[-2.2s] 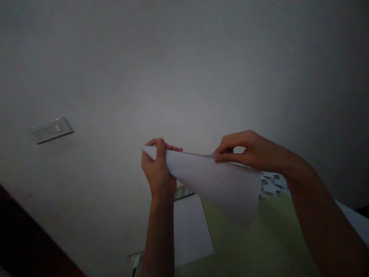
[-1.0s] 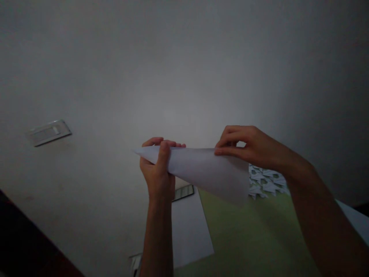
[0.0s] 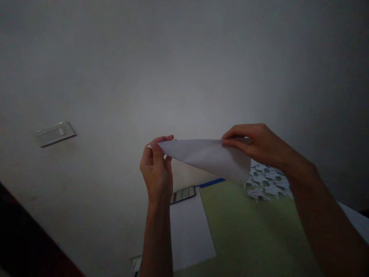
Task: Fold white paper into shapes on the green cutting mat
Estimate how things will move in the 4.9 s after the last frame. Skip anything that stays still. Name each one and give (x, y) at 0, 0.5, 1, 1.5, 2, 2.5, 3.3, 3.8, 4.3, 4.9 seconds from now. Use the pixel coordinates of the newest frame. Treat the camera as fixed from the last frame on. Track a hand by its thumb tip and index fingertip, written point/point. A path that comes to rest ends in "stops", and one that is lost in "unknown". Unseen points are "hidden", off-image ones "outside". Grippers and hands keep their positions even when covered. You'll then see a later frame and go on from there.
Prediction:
white paper sheet folded into a triangle: (212, 158) (214, 158) (215, 158) (216, 160) (216, 159) (206, 165) (208, 166) (208, 167) (215, 168) (223, 168)
left hand: (155, 142)/(164, 140) (153, 144)/(161, 141) (156, 143)/(162, 141) (159, 143)/(163, 141) (168, 147)/(164, 137) (187, 150)/(176, 139) (184, 147)/(177, 142) (180, 146)/(177, 145) (167, 144)/(169, 147) (158, 143)/(165, 143)

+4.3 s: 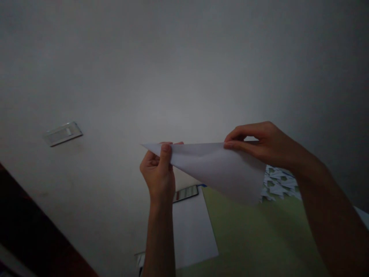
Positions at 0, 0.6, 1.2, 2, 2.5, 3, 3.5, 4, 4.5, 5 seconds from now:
white paper sheet folded into a triangle: (218, 167) (226, 167) (227, 162) (226, 163) (227, 164) (227, 165) (226, 166) (225, 169) (222, 168) (221, 169)
left hand: (168, 143)/(171, 146) (159, 142)/(167, 142) (174, 150)/(166, 146) (172, 153)/(166, 152) (169, 149)/(163, 142) (166, 147)/(160, 138) (162, 145)/(159, 140) (156, 144)/(155, 138) (182, 147)/(181, 139) (180, 146)/(179, 143)

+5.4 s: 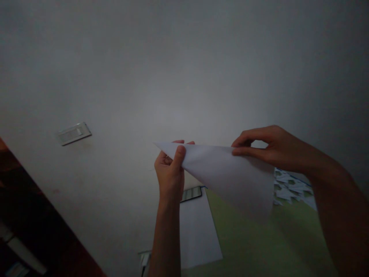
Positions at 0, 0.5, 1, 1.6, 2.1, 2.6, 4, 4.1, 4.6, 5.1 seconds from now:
left hand: (182, 145)/(181, 144) (157, 149)/(175, 152) (162, 148)/(175, 148) (164, 146)/(173, 153) (163, 146)/(171, 149) (163, 146)/(163, 145) (163, 146)/(165, 143) (167, 146)/(166, 144) (164, 146)/(164, 149) (164, 146)/(165, 144)

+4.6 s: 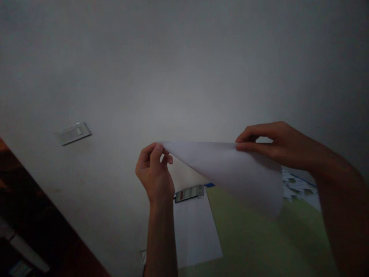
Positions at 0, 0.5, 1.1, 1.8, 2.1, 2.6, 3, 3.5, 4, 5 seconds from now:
white paper sheet folded into a triangle: (234, 168) (231, 168) (233, 172) (236, 172) (238, 174) (238, 173) (239, 174) (234, 172) (231, 172) (240, 197)
left hand: (161, 144)/(162, 147) (162, 144)/(163, 142) (162, 150)/(160, 147) (162, 147)/(161, 147) (163, 144)/(161, 144) (168, 147)/(169, 137) (162, 146)/(167, 142) (164, 144)/(165, 141) (168, 145)/(170, 143) (161, 137)/(168, 143)
right hand: (238, 147)/(236, 150) (239, 147)/(237, 151) (239, 149)/(238, 153) (239, 149)/(237, 152) (239, 147)/(237, 152) (239, 148)/(238, 152) (239, 148)/(237, 152) (236, 149)/(234, 152) (240, 148)/(236, 150) (202, 156)/(188, 136)

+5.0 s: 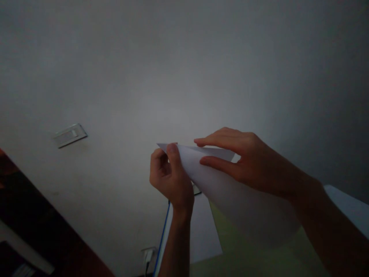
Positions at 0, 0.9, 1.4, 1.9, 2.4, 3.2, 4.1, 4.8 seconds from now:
white paper sheet folded into a triangle: (234, 192) (229, 193) (229, 193) (229, 194) (232, 200) (220, 185) (223, 178) (233, 184)
left hand: (171, 146)/(175, 151) (167, 147)/(175, 150) (167, 148)/(175, 150) (168, 147)/(177, 149) (178, 146)/(184, 151) (156, 148)/(163, 153) (168, 149)/(171, 167) (178, 151)/(180, 164)
right hand: (204, 161)/(192, 146) (204, 156)/(193, 157) (204, 157)/(194, 156) (205, 156)/(193, 158) (208, 159)/(198, 156) (221, 160)/(211, 155) (225, 155)/(217, 150) (227, 151)/(222, 147)

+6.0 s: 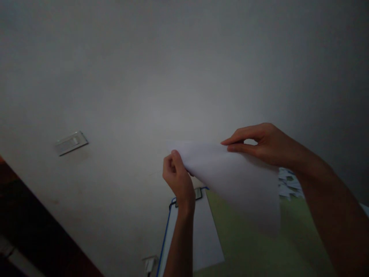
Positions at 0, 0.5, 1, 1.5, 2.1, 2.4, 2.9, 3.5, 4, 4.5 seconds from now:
white paper sheet folded into a triangle: (234, 178) (232, 182) (233, 181) (232, 175) (231, 168) (229, 162) (231, 161) (230, 159) (229, 155) (230, 153)
left hand: (175, 152)/(180, 161) (174, 153)/(182, 168) (185, 153)/(188, 160) (194, 155)/(195, 165) (199, 157)/(199, 171) (204, 158)/(201, 170) (207, 160)/(205, 168) (212, 165)/(208, 172) (213, 168)/(214, 171) (217, 170)/(219, 168)
right hand: (228, 149)/(222, 148) (225, 147)/(218, 146) (229, 141)/(223, 140) (230, 140)/(225, 138) (231, 139)/(226, 137) (233, 135)/(229, 133) (236, 132)/(233, 129) (238, 131)/(234, 128) (240, 130)/(237, 125) (241, 129)/(240, 124)

